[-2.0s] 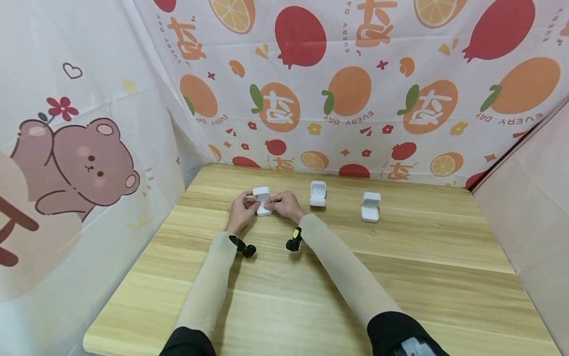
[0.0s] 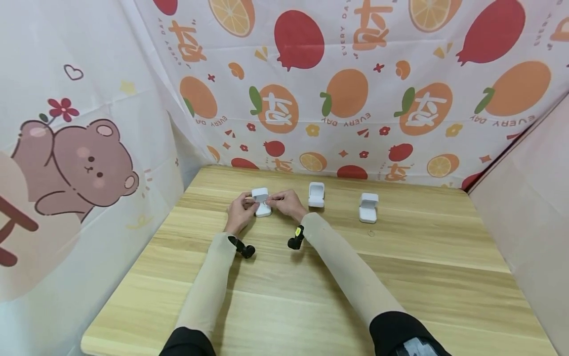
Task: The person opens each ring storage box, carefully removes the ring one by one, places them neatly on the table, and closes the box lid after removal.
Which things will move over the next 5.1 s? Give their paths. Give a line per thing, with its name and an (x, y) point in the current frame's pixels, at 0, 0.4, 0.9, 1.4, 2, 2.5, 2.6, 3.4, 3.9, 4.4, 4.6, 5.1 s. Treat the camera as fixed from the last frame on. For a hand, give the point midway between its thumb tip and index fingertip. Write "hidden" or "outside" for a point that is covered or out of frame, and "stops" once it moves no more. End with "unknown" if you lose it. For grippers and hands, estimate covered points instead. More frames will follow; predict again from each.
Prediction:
small silver ring: hidden hidden (265, 206) (264, 207) (263, 209) (265, 210) (265, 210) (264, 212) (264, 214) stops
right hand: (251, 201) (251, 201) (250, 202) (249, 204) (249, 207) (250, 209) stops

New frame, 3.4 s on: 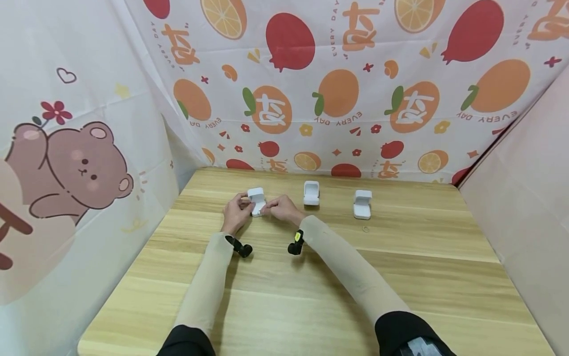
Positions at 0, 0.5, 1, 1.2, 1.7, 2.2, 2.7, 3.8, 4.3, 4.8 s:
small silver ring: (260, 212) (260, 213) (260, 214) (261, 215) (260, 217) (260, 218) (261, 220) stops

